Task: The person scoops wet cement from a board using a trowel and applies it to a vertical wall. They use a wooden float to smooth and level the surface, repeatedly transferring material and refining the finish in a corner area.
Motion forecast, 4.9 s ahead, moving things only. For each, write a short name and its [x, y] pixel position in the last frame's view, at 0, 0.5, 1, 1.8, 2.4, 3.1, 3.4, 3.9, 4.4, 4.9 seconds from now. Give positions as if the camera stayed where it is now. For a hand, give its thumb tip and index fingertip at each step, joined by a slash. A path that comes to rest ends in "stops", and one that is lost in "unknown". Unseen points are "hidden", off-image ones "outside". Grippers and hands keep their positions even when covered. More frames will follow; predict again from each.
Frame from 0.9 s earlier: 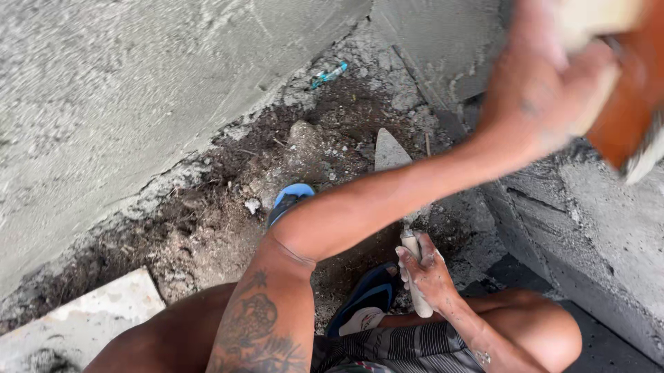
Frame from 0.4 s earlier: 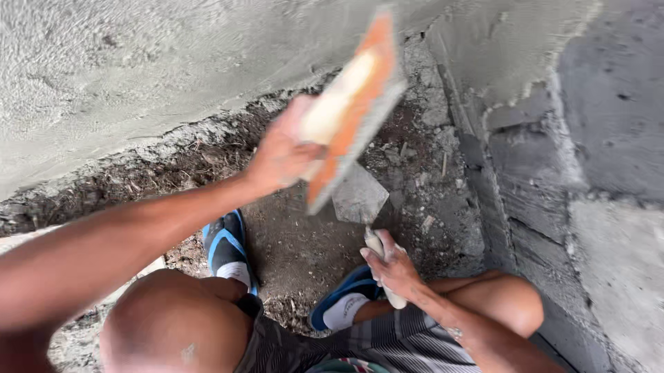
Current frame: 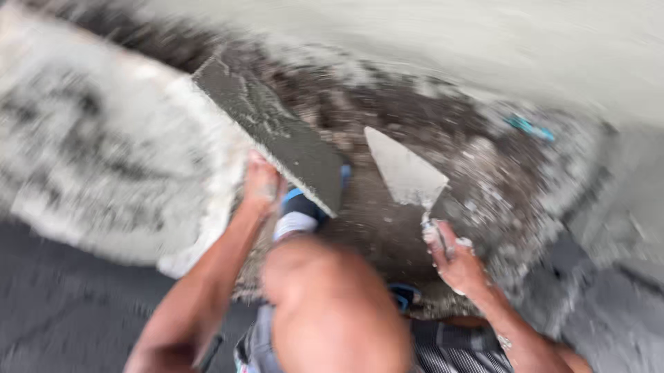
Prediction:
pointed metal trowel with pale handle: [413, 179] [198, 119] [178, 149] [179, 110] [87, 157] [123, 135] [153, 137] [171, 163] [241, 164] [292, 137]
rectangular wooden float: [270, 130] [237, 176] [237, 194] [226, 120] [272, 97] [231, 88] [175, 92] [194, 143] [277, 147] [410, 206]
left hand: [281, 156]/[286, 142] [233, 190]/[248, 179] [245, 201]/[255, 191] [235, 179]/[245, 169] [119, 182]/[112, 189] [157, 177]/[157, 168] [180, 186]/[178, 177] [222, 221]/[194, 212] [214, 228]/[200, 201] [242, 144]/[252, 128]
right hand: [428, 239]/[432, 221] [263, 159]/[244, 130] [262, 161]/[245, 155] [240, 130]/[228, 121] [288, 122]/[272, 90] [244, 93]/[232, 74] [184, 95]/[175, 81] [201, 140]/[190, 142] [267, 151]/[248, 141] [399, 196]/[400, 172]

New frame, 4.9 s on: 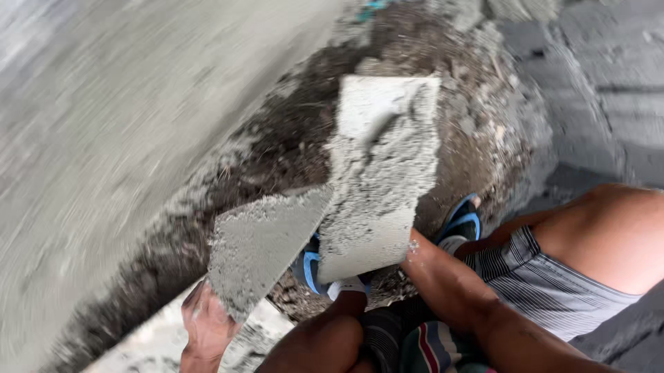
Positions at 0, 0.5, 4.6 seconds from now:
pointed metal trowel with pale handle: [255, 247] [313, 98] [319, 98]
rectangular wooden float: [379, 174] [515, 180] hidden
left hand: [237, 298]/[226, 285] [297, 183]/[288, 154] [298, 227]/[285, 178]
right hand: [362, 182]/[341, 163] [483, 165]/[475, 140] unknown

